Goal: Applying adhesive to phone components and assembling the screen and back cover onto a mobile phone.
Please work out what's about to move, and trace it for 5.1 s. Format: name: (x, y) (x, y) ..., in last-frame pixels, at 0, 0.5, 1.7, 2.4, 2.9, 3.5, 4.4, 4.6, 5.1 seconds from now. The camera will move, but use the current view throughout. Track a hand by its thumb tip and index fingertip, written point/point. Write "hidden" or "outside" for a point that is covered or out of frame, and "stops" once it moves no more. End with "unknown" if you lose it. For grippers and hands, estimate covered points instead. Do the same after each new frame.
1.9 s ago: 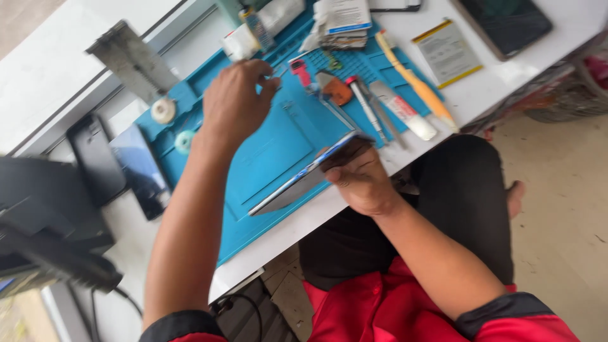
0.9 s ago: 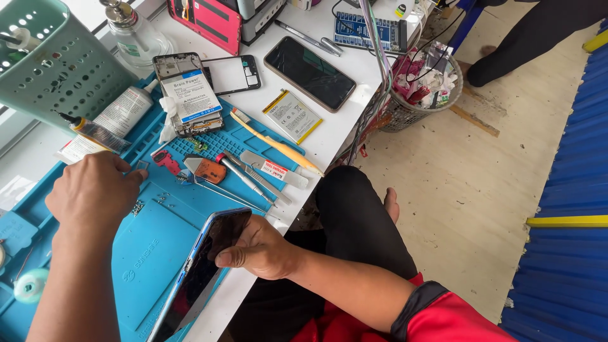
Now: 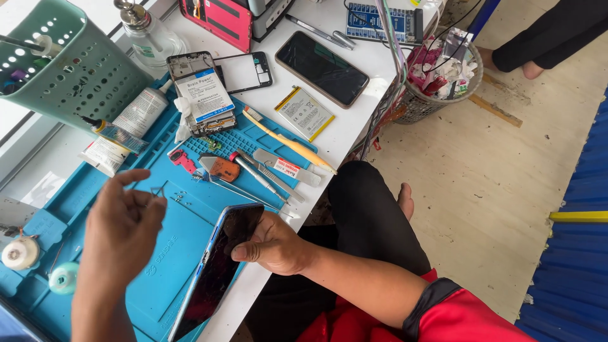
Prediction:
cracked-screen phone with stickers on its back: (215, 271) (218, 263) (241, 261) (234, 263) (230, 261) (232, 263) (229, 270) (229, 272) (232, 267)
small thin plastic pry pick: (158, 193) hidden (151, 256) (150, 252) (147, 250) (155, 251) hidden hidden hidden
left hand: (158, 200)/(152, 180) (182, 236)/(167, 241) (169, 244)/(160, 248) (170, 241)/(162, 248) (168, 240)/(165, 244) (178, 241)/(172, 246) (192, 251)/(194, 241) (197, 253)/(200, 245) (213, 245)/(218, 237)
right hand: (231, 255)/(230, 241) (222, 261)/(208, 230) (239, 242)/(224, 218) (232, 247)/(219, 216) (231, 248)/(218, 214) (230, 250)/(216, 214) (236, 254)/(218, 227) (235, 256)/(215, 232) (236, 244)/(220, 219)

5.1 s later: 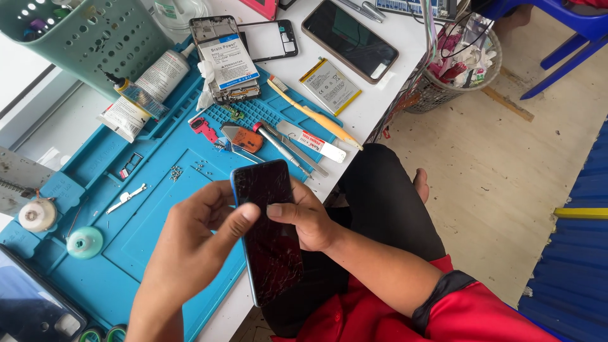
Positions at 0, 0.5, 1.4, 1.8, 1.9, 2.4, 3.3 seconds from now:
cracked-screen phone with stickers on its back: (268, 231) (220, 208) (229, 168) (229, 158) (223, 162) (195, 187) (166, 199)
left hand: (253, 206)/(254, 200) (193, 194)/(189, 193) (255, 203)/(252, 214) (212, 204)/(193, 160) (230, 205)/(207, 176) (248, 213)/(235, 198) (203, 223)/(203, 210)
right hand: (271, 209)/(253, 184) (276, 226)/(267, 220) (285, 187)/(277, 199) (270, 202)/(267, 209) (265, 209)/(261, 217) (247, 230)/(247, 231) (240, 252)/(239, 242)

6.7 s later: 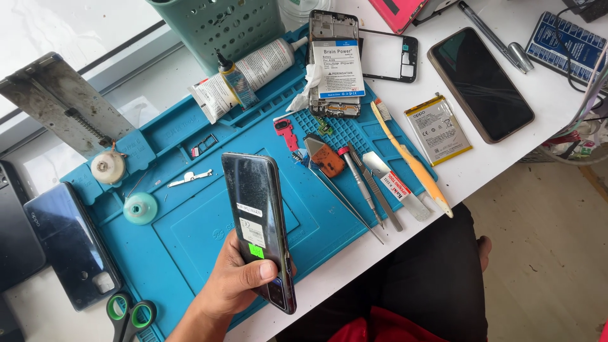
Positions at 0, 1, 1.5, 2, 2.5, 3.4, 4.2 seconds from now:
cracked-screen phone with stickers on its back: (259, 228) (262, 229) (264, 231) (246, 216) (235, 215) (246, 220) (247, 217)
left hand: (274, 266)/(283, 241) (276, 267)/(289, 244) (280, 272)/(291, 251) (271, 257)/(275, 233) (268, 256)/(271, 227) (283, 261)/(282, 233) (283, 255)/(283, 229)

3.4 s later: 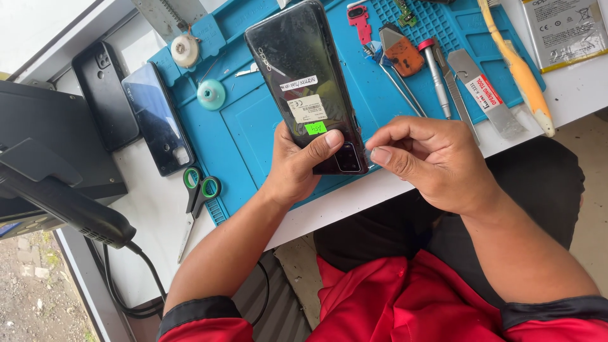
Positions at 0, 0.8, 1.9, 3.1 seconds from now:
left hand: (338, 136)/(340, 114) (339, 132)/(342, 111) (350, 138)/(351, 125) (334, 135)/(341, 125)
right hand: (374, 153)/(369, 148) (371, 152)/(369, 145) (373, 145)/(375, 129) (361, 177)/(361, 133)

